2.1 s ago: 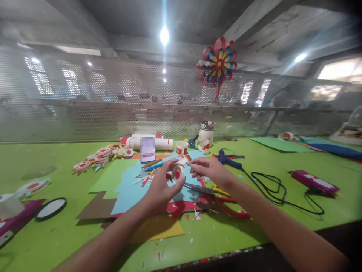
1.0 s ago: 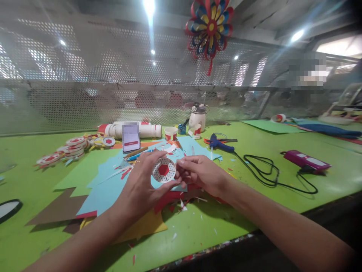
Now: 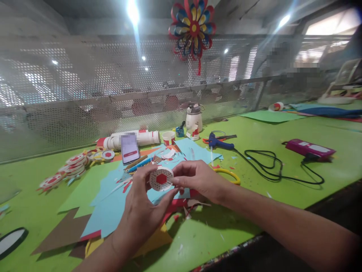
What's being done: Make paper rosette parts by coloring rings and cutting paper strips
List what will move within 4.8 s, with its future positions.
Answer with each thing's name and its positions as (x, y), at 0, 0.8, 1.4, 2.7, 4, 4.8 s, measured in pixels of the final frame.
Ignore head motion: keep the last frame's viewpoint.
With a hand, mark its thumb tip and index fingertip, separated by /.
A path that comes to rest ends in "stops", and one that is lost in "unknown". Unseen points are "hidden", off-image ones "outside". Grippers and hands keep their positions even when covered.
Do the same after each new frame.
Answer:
left hand: (172, 189)/(157, 168) (161, 182)/(159, 175) (161, 181)/(162, 175) (161, 182)/(161, 173) (168, 188)/(161, 166) (168, 186)/(162, 164)
right hand: (169, 183)/(172, 180) (173, 177)/(173, 175) (172, 176)/(173, 177) (173, 177)/(174, 175) (171, 186)/(177, 182) (169, 186)/(172, 182)

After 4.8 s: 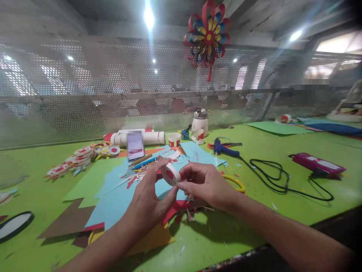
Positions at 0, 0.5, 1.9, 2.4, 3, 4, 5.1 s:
white paper cup base with red hexagon center: (171, 174) (169, 178) (170, 173) (162, 171) (152, 166) (150, 163) (154, 166)
large scissors with red and yellow handles: (216, 187) (216, 187) (216, 187) (216, 187) (211, 187) (210, 171) (214, 188)
left hand: (174, 186)/(170, 163) (174, 183)/(171, 165) (174, 180)/(170, 163) (165, 172)/(166, 157) (158, 177)/(166, 154) (156, 172)/(158, 152) (160, 177)/(163, 157)
right hand: (177, 185)/(180, 182) (185, 163)/(185, 170) (178, 175)/(179, 179) (196, 169)/(195, 172) (223, 198)/(201, 182) (219, 182)/(209, 176) (213, 210)/(206, 190)

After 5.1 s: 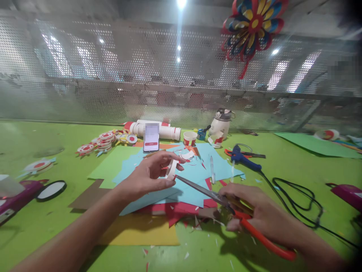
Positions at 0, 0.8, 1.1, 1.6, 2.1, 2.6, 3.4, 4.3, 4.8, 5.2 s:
white paper cup base with red hexagon center: (171, 170) (174, 173) (174, 173) (174, 174) (176, 172) (175, 171) (176, 179) (176, 183) (176, 179) (173, 168)
large scissors with red and yellow handles: (231, 207) (232, 208) (232, 208) (233, 208) (234, 209) (235, 209) (235, 214) (238, 217) (236, 214) (236, 200)
left hand: (176, 183)/(182, 162) (177, 185)/(182, 165) (177, 186)/(183, 166) (177, 187)/(184, 166) (177, 184)/(185, 164) (171, 174)/(180, 168) (170, 174)/(181, 181) (171, 178)/(182, 183) (170, 174)/(181, 181) (167, 173)/(178, 167)
right hand: (225, 227)/(220, 202) (225, 227)/(219, 202) (225, 225)/(218, 204) (225, 224)/(219, 205) (226, 223)/(219, 205) (235, 233)/(222, 206) (237, 238)/(222, 215) (239, 244)/(214, 216) (238, 243)/(216, 212) (235, 219)/(222, 198)

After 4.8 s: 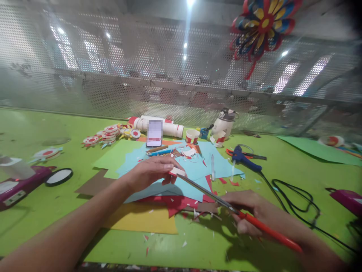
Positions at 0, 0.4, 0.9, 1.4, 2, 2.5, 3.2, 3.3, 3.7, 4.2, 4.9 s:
white paper cup base with red hexagon center: (178, 172) (176, 161) (175, 164) (177, 163) (179, 166) (180, 167) (184, 171) (186, 170) (187, 175) (186, 172) (189, 183)
large scissors with red and yellow handles: (234, 209) (234, 196) (224, 190) (223, 191) (233, 194) stops
left hand: (173, 167)/(183, 174) (170, 166)/(181, 161) (174, 172)/(184, 150) (182, 172)/(184, 150) (181, 174)/(184, 147) (185, 176)/(183, 160) (186, 175)/(185, 163) (186, 174)/(185, 166) (187, 169)/(186, 169) (184, 167)/(184, 169) (186, 194)/(202, 172)
right hand: (234, 235)/(215, 206) (232, 214)/(220, 194) (227, 199)/(217, 185) (229, 188)/(222, 180) (180, 174)/(182, 174) (185, 175)/(188, 175) (194, 174)/(190, 169) (195, 173)/(190, 168) (195, 172)/(193, 166) (193, 171)/(192, 164) (196, 178)/(192, 163)

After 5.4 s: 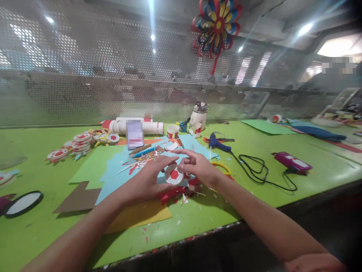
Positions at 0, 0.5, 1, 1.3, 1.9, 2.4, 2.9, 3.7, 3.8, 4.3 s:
white paper cup base with red hexagon center: (174, 175) (173, 160) (169, 161) (170, 160) (172, 161) (172, 163) (171, 164) (166, 156) (165, 157) (170, 162)
left hand: (175, 184)/(181, 160) (169, 156)/(178, 157) (164, 155)/(174, 154) (162, 154)/(172, 153) (165, 156)/(177, 160) (166, 157)/(179, 163) (166, 158)/(176, 160) (161, 155)/(167, 147) (161, 157)/(169, 148) (166, 167)/(172, 152)
right hand: (179, 168)/(174, 153) (179, 165)/(174, 151) (181, 173)/(175, 164) (182, 169)/(175, 162) (182, 165)/(177, 148) (182, 167)/(175, 149) (182, 167)/(173, 150) (187, 158)/(182, 151) (187, 155)/(183, 154) (179, 154)/(178, 157)

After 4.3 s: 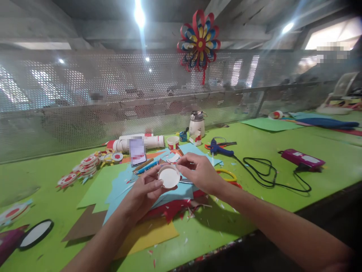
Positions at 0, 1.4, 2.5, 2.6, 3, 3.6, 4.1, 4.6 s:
large scissors with red and yellow handles: (212, 183) (212, 183) (210, 183) (210, 183) (211, 179) (227, 180) (229, 181) (230, 181)
left hand: (165, 182)/(170, 166) (170, 189)/(171, 170) (166, 183)/(169, 166) (165, 183)/(169, 166) (163, 180)/(168, 166) (166, 184)/(168, 168) stops
right hand: (178, 167)/(177, 171) (179, 171)/(180, 177) (223, 186)/(210, 184) (223, 186)/(207, 181) (219, 181)/(209, 177) (242, 185)/(221, 175) (244, 182)/(226, 178) (245, 182)/(225, 177)

